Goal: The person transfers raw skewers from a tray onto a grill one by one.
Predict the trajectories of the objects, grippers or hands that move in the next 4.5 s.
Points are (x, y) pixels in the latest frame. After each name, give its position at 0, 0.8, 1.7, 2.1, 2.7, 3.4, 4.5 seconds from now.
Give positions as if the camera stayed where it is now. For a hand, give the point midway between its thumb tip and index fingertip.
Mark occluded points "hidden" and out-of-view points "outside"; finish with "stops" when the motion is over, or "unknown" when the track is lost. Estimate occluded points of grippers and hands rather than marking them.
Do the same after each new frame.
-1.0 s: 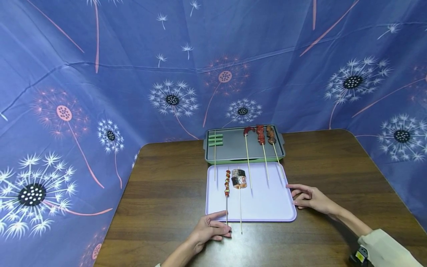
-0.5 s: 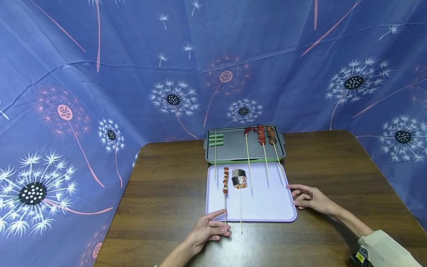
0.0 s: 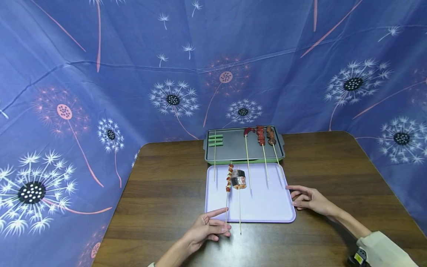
thin orange and brown meat skewer: (229, 185) (232, 177) (231, 154) (230, 153) (229, 149) stops
left hand: (231, 222) (235, 215) (235, 183) (236, 175) (236, 169) (232, 170) (230, 200)

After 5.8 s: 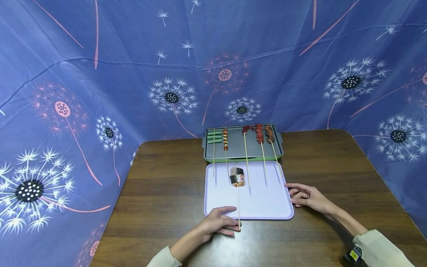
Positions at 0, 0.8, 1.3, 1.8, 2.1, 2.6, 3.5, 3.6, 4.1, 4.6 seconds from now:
silver-skinned fish chunk skewer: (238, 182) (238, 182) (239, 183) (238, 179) (237, 177) (237, 176) (236, 161) (236, 158) (237, 150) (237, 142)
left hand: (241, 218) (246, 220) (245, 222) (244, 221) (242, 218) (242, 219) (241, 197) (242, 193) (244, 180) (245, 167)

